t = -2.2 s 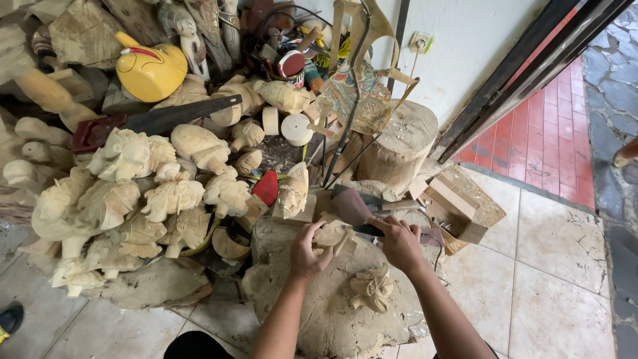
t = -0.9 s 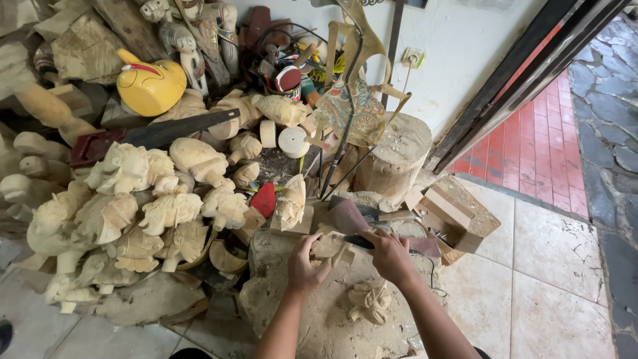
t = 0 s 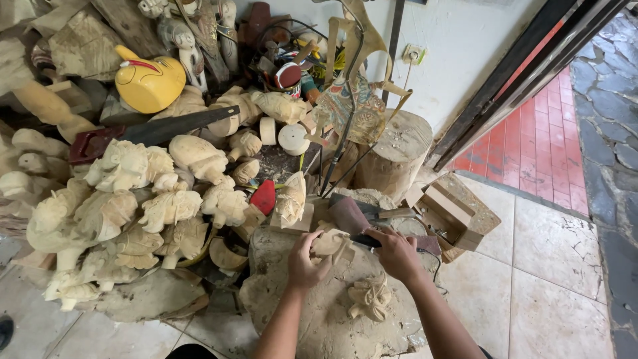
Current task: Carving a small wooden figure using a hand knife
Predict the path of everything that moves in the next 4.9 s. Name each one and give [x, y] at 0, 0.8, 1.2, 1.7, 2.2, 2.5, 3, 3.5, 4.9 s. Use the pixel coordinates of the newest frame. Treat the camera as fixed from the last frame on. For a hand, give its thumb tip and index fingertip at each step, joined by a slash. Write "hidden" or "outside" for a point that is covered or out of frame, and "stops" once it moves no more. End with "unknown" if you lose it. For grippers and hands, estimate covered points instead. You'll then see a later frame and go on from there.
dark-handled carving knife: [367, 240] [361, 237] [360, 238] [356, 240] [352, 242] [350, 247] [346, 248] stops
right hand: [376, 251]/[365, 229] [372, 249]/[361, 231] [369, 247]/[360, 231] [365, 248]/[355, 232] [362, 252]/[351, 236] [361, 257]/[350, 241] [358, 259]/[347, 245] [371, 256]/[346, 238] [359, 261]/[344, 245]

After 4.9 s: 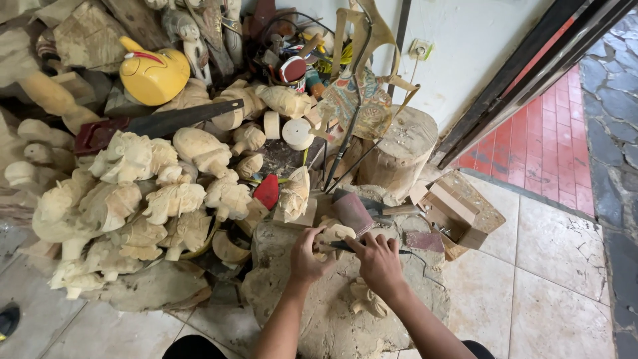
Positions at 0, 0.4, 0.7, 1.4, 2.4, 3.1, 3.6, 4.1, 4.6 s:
right hand: [361, 257]/[347, 241] [359, 258]/[347, 245] [359, 258]/[349, 246] [362, 258]/[351, 247] [366, 259]/[355, 245] [367, 261]/[355, 246] [369, 261]/[359, 246] [369, 261]/[359, 246] [365, 261]/[354, 249]

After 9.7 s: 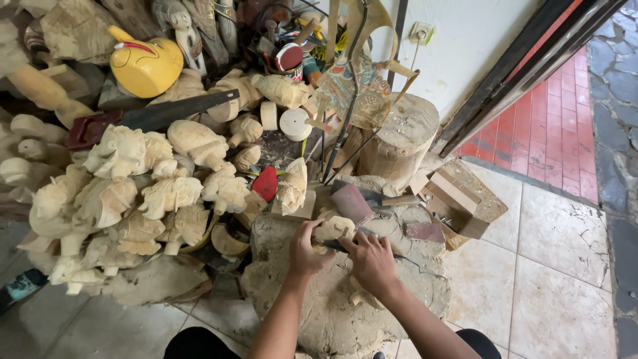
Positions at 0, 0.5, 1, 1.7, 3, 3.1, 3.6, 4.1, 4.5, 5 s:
right hand: [352, 255]/[344, 244] [352, 254]/[346, 244] [355, 250]/[348, 238] [359, 250]/[353, 235] [365, 243]/[352, 229] [365, 243]/[355, 227] [359, 242]/[351, 226] [358, 242]/[351, 226] [357, 244]/[347, 231] [364, 244]/[353, 230]

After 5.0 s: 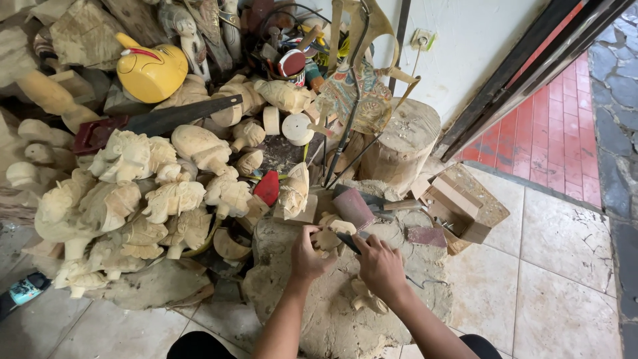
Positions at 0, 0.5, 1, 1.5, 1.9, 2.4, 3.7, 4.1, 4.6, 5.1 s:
dark-handled carving knife: [350, 242] [356, 241] [360, 237] [368, 240] [370, 238] [366, 243] [359, 247] stops
left hand: [337, 250]/[320, 231] [336, 252]/[320, 233] [334, 253]/[317, 234] [331, 248]/[315, 233] [326, 240]/[312, 224] [316, 232]/[315, 217] stops
right hand: [366, 249]/[355, 235] [365, 253]/[361, 233] [367, 249]/[363, 234] [374, 254]/[371, 236] [374, 252]/[371, 233] [367, 252]/[365, 240] [359, 259]/[357, 243] [360, 259]/[357, 245] [359, 261]/[354, 250] [358, 259]/[354, 249]

